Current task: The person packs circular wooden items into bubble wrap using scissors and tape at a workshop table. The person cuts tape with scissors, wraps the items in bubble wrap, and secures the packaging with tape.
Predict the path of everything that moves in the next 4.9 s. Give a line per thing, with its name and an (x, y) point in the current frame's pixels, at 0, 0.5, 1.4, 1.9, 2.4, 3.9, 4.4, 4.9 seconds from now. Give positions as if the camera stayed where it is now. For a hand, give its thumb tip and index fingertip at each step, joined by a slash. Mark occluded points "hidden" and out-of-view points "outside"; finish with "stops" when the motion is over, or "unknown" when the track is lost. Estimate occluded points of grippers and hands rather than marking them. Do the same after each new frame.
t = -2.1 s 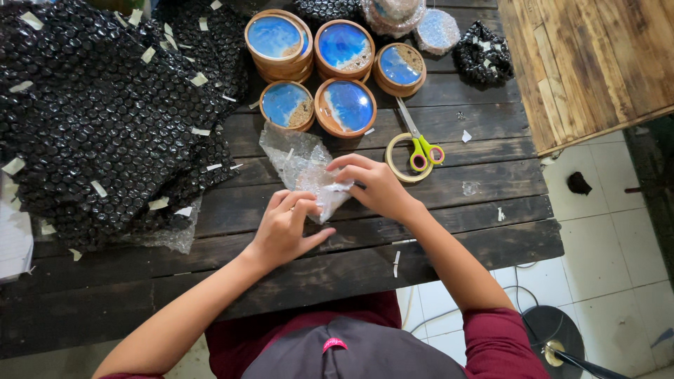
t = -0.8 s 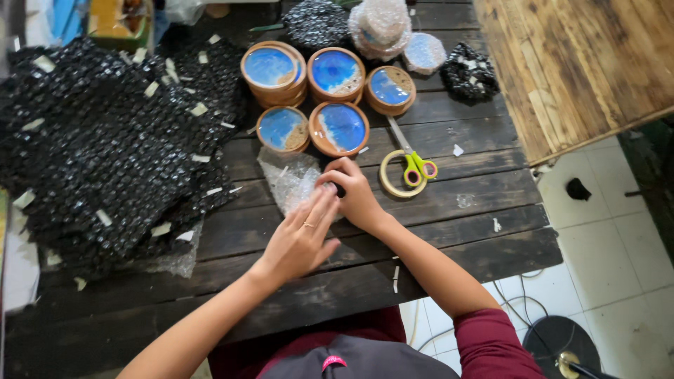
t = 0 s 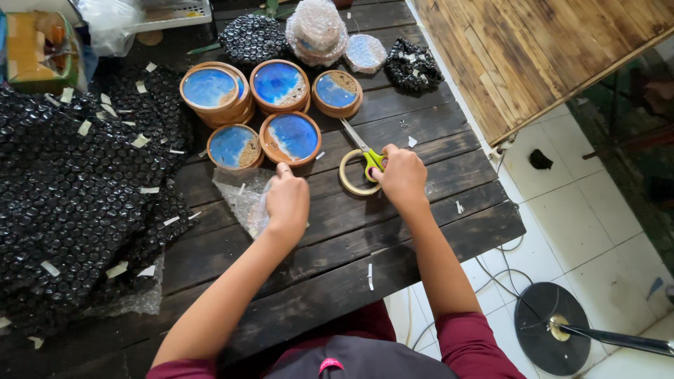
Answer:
yellow-green scissors: (368, 153) (404, 143) (362, 163) (359, 162) (362, 160) (339, 203) stops
roll of masking tape: (361, 173) (361, 173) (336, 194) (338, 195) (341, 183) (331, 190) (324, 189) (316, 188)
left hand: (299, 185)/(291, 185) (312, 184)/(319, 174) (318, 184)/(321, 179) (314, 184)/(314, 183) (311, 181)/(312, 184) (307, 180)/(308, 182) (299, 174)/(302, 177) (286, 173)/(291, 173)
right hand: (372, 173)/(384, 157) (390, 152)/(400, 133) (337, 172)/(358, 155) (339, 171)/(356, 154) (344, 165)/(363, 143) (337, 189)/(336, 227) (343, 189)/(344, 225) (343, 190)/(345, 226)

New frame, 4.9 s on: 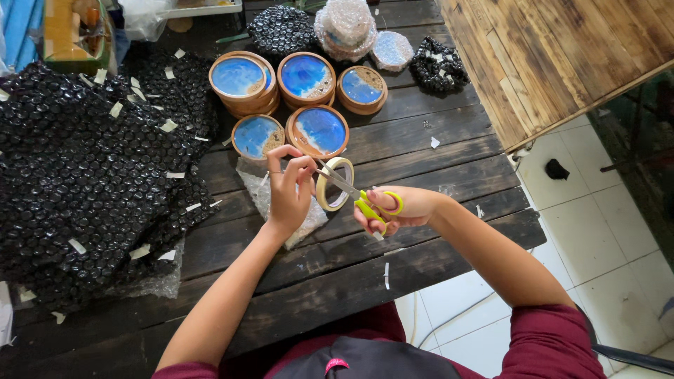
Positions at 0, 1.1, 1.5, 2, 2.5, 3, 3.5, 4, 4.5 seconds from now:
yellow-green scissors: (360, 199) (343, 194) (345, 195) (344, 196) (342, 183) (361, 174) (378, 164) (405, 151) (391, 151)
roll of masking tape: (335, 184) (325, 182) (327, 182) (327, 180) (339, 180) (362, 166) (370, 181) stops
right hand: (363, 188)/(363, 224) (346, 186)/(339, 220) (350, 193)/(343, 220) (349, 194)/(345, 217) (324, 201)/(330, 194) (342, 187)/(358, 164) (376, 172)/(378, 164) (411, 166)/(418, 151) (397, 171)/(399, 152)

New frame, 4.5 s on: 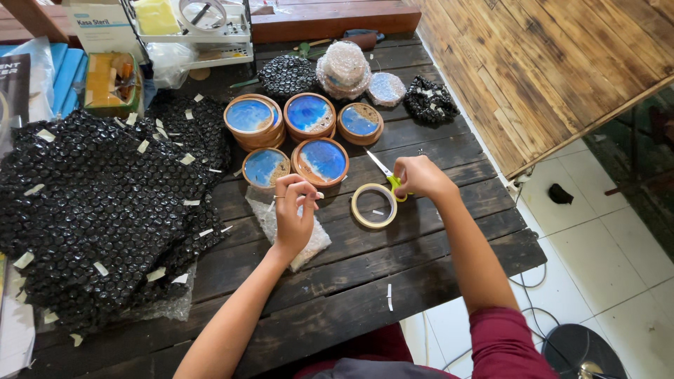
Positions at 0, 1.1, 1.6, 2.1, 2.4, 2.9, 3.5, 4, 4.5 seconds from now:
item in clear bubble wrap: (273, 224) (273, 224) (273, 224) (302, 237) (293, 228) stops
small strip of masking tape: (319, 196) (314, 186) (313, 218) (312, 235) (313, 235) (314, 234) (314, 235) (315, 228) (310, 227)
left hand: (310, 190)/(314, 192) (306, 187)/(307, 188) (297, 186)/(300, 184) (313, 191)/(314, 184) (294, 252)/(279, 240) (296, 254)/(283, 241) (298, 255)/(292, 238) (299, 258)/(289, 233) (298, 257)/(302, 238)
right hand: (399, 196)/(400, 179) (318, 184)/(320, 182) (318, 213)/(314, 213) (319, 230)/(320, 230) (320, 229)/(321, 232) (321, 229)/(323, 232) (319, 230)/(318, 233) (319, 226)/(318, 226) (315, 222)/(316, 224)

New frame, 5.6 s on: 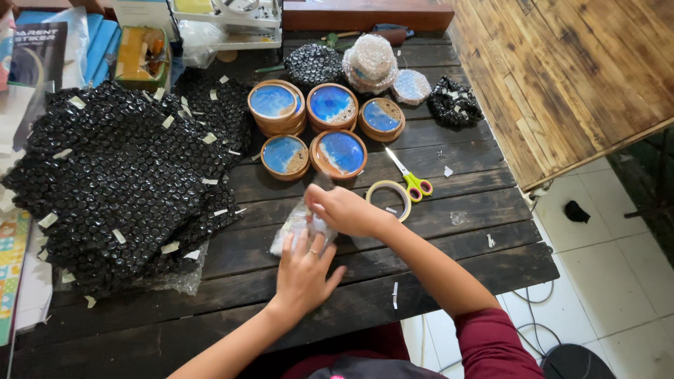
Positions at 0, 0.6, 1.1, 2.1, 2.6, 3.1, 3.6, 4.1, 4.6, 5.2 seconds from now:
item in clear bubble wrap: (301, 227) (305, 232) (303, 233) (304, 230) (305, 229) (303, 228) (323, 230) (320, 237) (334, 222) (341, 222)
left hand: (342, 267)/(330, 249) (344, 283)/(325, 243) (348, 281)/(327, 245) (346, 279)/(325, 243) (343, 278)/(325, 242) (342, 275)/(326, 240) (316, 242)/(318, 219) (316, 230)/(301, 196) (333, 231)/(329, 213) (345, 234)/(335, 208)
right hand: (309, 207)/(313, 205) (315, 227)/(322, 217) (315, 234)/(320, 221) (314, 227)/(316, 196) (315, 211)/(304, 174) (313, 197)/(310, 193) (348, 234)/(356, 224) (340, 245)/(349, 230) (355, 219)/(364, 205) (359, 221)/(362, 220)

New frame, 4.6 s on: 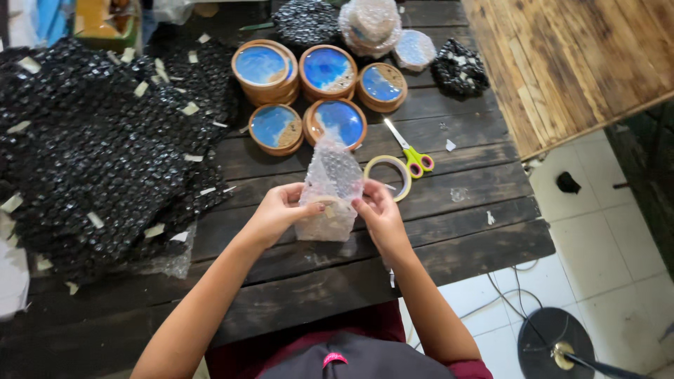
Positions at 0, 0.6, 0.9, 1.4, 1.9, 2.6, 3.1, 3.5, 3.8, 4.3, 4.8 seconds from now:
item in clear bubble wrap: (330, 200) (340, 199) (337, 198) (339, 197) (328, 204) (328, 209) (332, 219) (323, 217) (319, 230) (321, 223) (333, 220)
left hand: (329, 210)/(324, 190) (341, 213)/(331, 185) (351, 209)/(333, 194) (351, 206)/(334, 196) (332, 200)/(324, 188) (334, 206)/(314, 176) (334, 208)/(316, 176) (307, 209)/(315, 178) (306, 223)/(319, 198) (322, 250)/(322, 214) (328, 246)/(327, 221)
right hand: (352, 197)/(361, 182) (356, 198)/(359, 198) (352, 196)/(358, 197) (354, 201)/(364, 195) (337, 214)/(343, 201) (347, 199)/(349, 201) (323, 189)/(324, 177) (336, 215)/(329, 211) (330, 221)/(322, 216) (335, 227)/(328, 227) (345, 240)/(332, 230)

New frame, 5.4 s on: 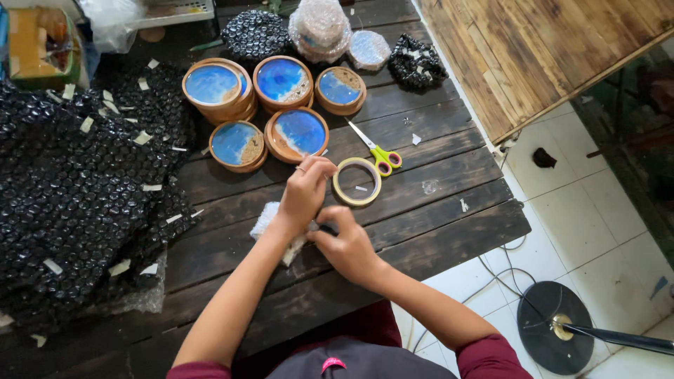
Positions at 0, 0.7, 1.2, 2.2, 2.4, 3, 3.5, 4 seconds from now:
yellow-green scissors: (377, 152) (376, 150) (393, 146) (387, 146) (393, 142) (366, 235) (352, 223) (352, 208)
roll of masking tape: (357, 181) (357, 181) (357, 183) (369, 172) (373, 166) (369, 172) stops
left hand: (323, 168)/(337, 170) (331, 177)/(334, 162) (332, 177)/(334, 167) (335, 184)/(338, 176) stops
right hand: (316, 232)/(314, 234) (383, 167)/(391, 153) (386, 159)/(388, 136) (378, 159)/(384, 137) (385, 154)/(391, 134) (374, 236)/(347, 253) (347, 237)/(334, 234) (342, 225)/(335, 218)

